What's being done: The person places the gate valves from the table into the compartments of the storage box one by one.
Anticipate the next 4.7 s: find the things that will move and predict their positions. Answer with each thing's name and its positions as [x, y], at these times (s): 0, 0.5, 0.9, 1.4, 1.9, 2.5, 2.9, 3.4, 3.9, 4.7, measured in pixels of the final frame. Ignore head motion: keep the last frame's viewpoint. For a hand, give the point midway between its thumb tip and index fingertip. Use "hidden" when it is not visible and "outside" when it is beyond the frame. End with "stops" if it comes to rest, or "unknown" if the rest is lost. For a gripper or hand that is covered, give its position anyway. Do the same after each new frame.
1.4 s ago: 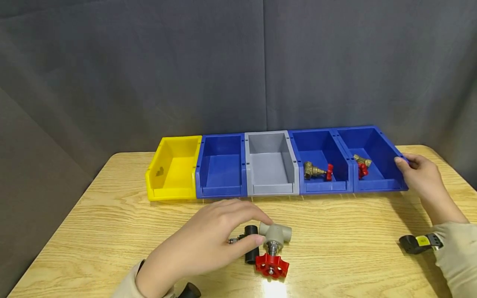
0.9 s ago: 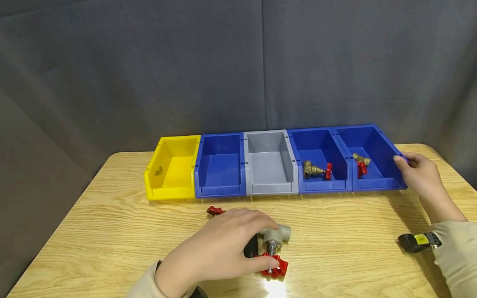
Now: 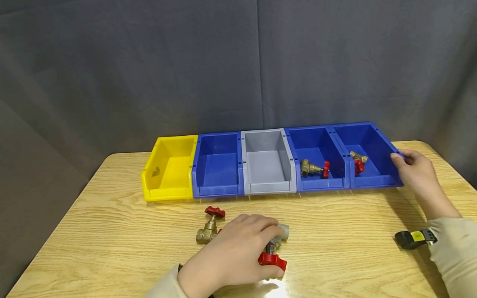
gray plastic valve with red handwheel: [271, 247] [272, 247] [274, 247] [273, 247] [273, 244] [277, 239] [278, 234] [274, 215] [268, 191] [264, 167]
left hand: [284, 247] [282, 246] [284, 244] [277, 244] [280, 241] [286, 235] [289, 226] [286, 211] [280, 190] [274, 167]

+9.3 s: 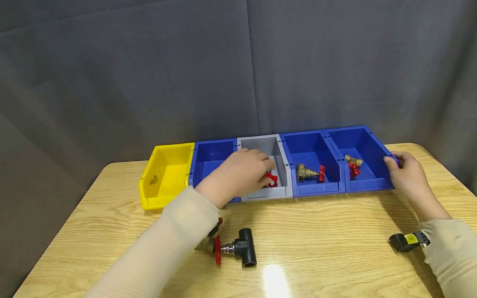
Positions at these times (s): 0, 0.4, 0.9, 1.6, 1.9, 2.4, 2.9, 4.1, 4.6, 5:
black plastic valve with red handwheel: [237, 248] [237, 248] [237, 248] [237, 248] [237, 248] [237, 248] [237, 248] [246, 252] stops

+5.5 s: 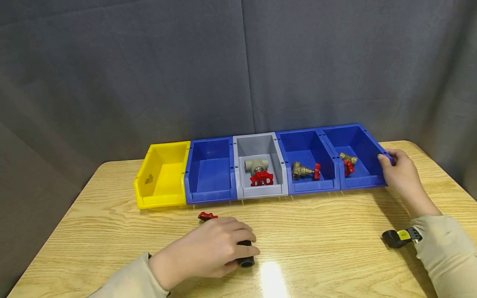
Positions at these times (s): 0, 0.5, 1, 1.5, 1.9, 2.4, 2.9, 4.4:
black plastic valve with red handwheel: [241, 251] [240, 241] [229, 228] [215, 206] [206, 197] [200, 185] [200, 178] [207, 172]
left hand: [250, 249] [251, 241] [243, 227] [230, 208] [220, 197] [214, 185] [212, 176] [221, 167]

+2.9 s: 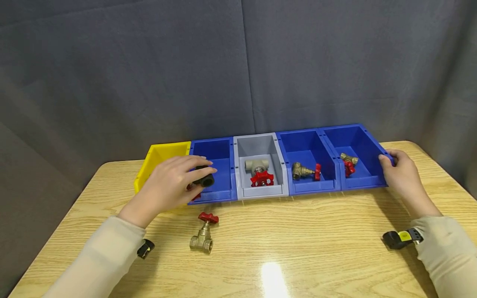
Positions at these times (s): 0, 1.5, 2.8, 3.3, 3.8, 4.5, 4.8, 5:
black plastic valve with red handwheel: [200, 178] [208, 172] [211, 174] [211, 175] [212, 175] [214, 179] stops
left hand: [212, 177] [221, 168] [224, 171] [225, 173] [225, 175] [225, 178] [226, 176] [227, 172]

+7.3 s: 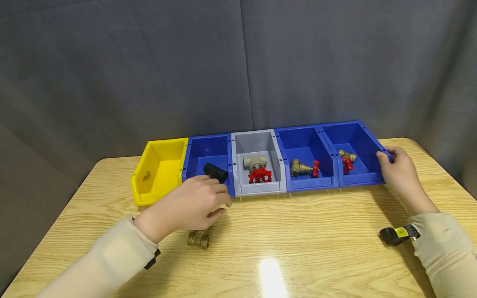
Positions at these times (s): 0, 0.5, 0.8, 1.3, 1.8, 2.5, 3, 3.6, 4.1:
brass gate valve with red handwheel: [200, 234] [200, 234] [200, 234] [200, 234] [200, 234] [202, 230] [202, 230] [196, 230] [191, 230]
left hand: [229, 204] [223, 216] [222, 218] [219, 227] [218, 229] [218, 231] [216, 227] [209, 226] [204, 225]

